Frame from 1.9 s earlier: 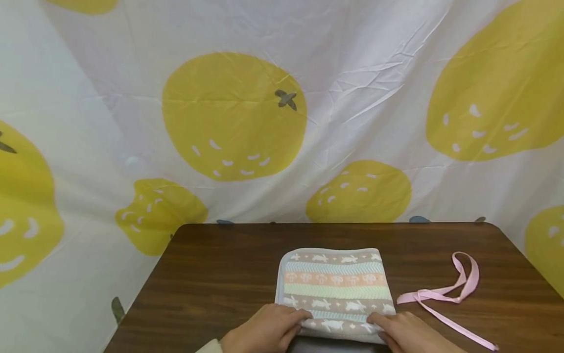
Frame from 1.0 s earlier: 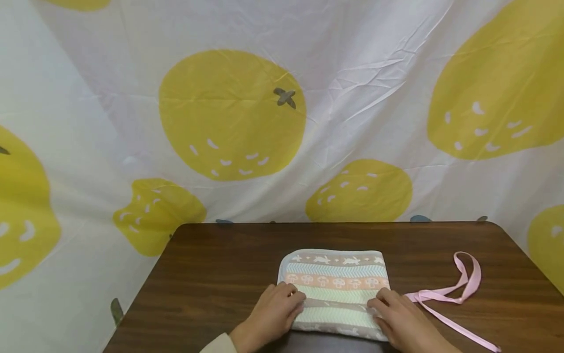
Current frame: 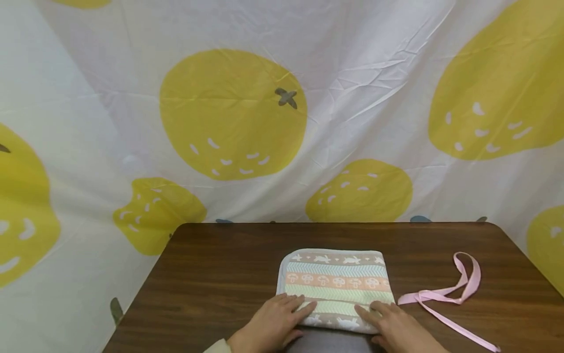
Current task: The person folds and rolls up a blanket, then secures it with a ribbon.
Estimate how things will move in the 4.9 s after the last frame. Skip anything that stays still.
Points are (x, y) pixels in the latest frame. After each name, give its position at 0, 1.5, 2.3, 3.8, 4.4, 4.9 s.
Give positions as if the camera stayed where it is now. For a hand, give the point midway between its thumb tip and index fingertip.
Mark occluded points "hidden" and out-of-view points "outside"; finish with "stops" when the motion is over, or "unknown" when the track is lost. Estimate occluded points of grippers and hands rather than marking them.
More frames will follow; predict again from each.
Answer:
small pastel striped blanket: (335, 290) (336, 297) (338, 307) (338, 300) stops
right hand: (361, 315) (373, 318) (371, 316) (363, 314) (366, 307) (367, 307)

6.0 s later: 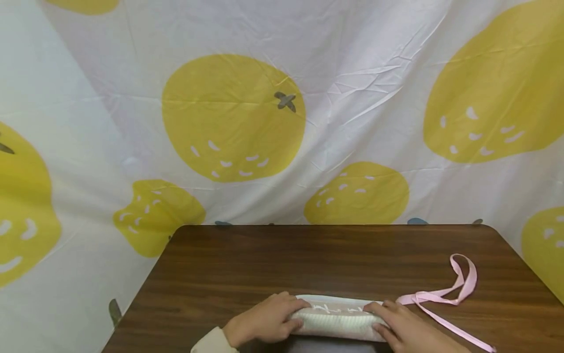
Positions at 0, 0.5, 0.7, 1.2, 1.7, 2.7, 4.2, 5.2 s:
small pastel striped blanket: (336, 318) (334, 310) (333, 309) (332, 305) (334, 305) (332, 283) (333, 270) (331, 269)
left hand: (310, 307) (309, 290) (310, 288) (323, 295) (322, 297) (312, 276) (320, 262) (320, 262)
right hand: (365, 310) (361, 294) (357, 295) (350, 301) (352, 303) (352, 278) (348, 264) (466, 252)

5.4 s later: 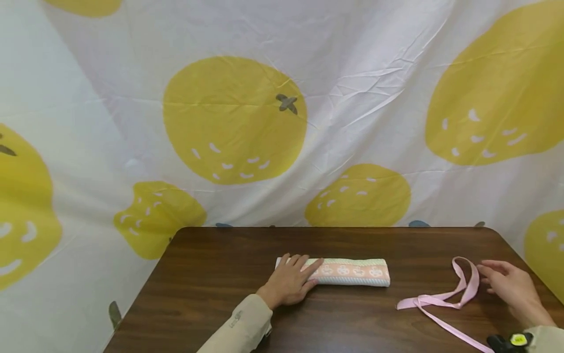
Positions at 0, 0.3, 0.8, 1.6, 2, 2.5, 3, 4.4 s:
pink ribbon: (452, 296) (452, 296) (455, 295) (418, 292) (388, 294) (362, 287) (353, 298) (344, 302)
left hand: (321, 265) (321, 264) (321, 263) (336, 263) (361, 274) (339, 283) (301, 287) (244, 285)
right hand: (474, 257) (473, 262) (464, 262) (402, 262) (370, 274) (370, 281) (384, 292) (437, 299)

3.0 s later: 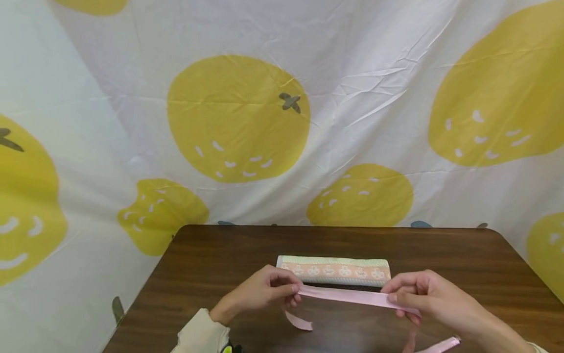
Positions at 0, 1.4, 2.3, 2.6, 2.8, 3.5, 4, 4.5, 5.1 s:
pink ribbon: (354, 297) (344, 298) (347, 307) (346, 307) (348, 308) stops
left hand: (302, 285) (245, 283) (231, 283) (228, 284) (225, 281) (243, 263) (282, 256) (313, 262) (315, 261)
right hand: (385, 291) (438, 299) (455, 303) (457, 303) (456, 300) (409, 280) (375, 270) (360, 268) (357, 265)

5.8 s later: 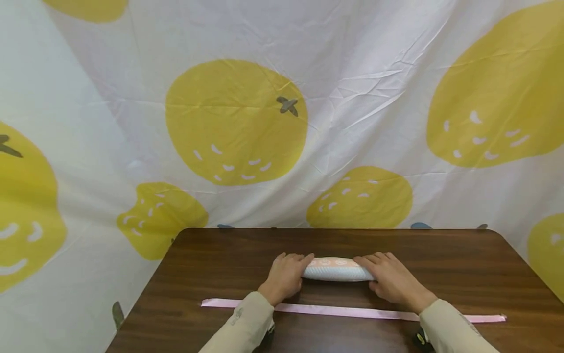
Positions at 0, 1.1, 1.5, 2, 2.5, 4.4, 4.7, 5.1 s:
small pastel striped blanket: (335, 269) (335, 277) (332, 292) (338, 298) stops
left hand: (309, 260) (308, 256) (319, 262) (336, 263) (341, 266) (327, 266) (310, 266) (276, 278)
right hand: (359, 264) (355, 283) (343, 318) (332, 340) (330, 342) unknown

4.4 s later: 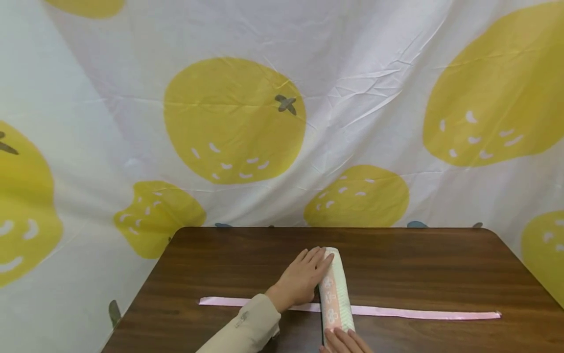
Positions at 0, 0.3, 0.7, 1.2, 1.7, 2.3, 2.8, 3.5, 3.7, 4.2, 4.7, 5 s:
pink ribbon: (356, 310) (356, 310) (356, 310) (356, 310) (356, 310) (355, 309) (354, 309) (354, 307) (354, 306) (355, 307) (353, 302) (312, 306)
left hand: (324, 264) (308, 264) (274, 276) (243, 287) (237, 293) stops

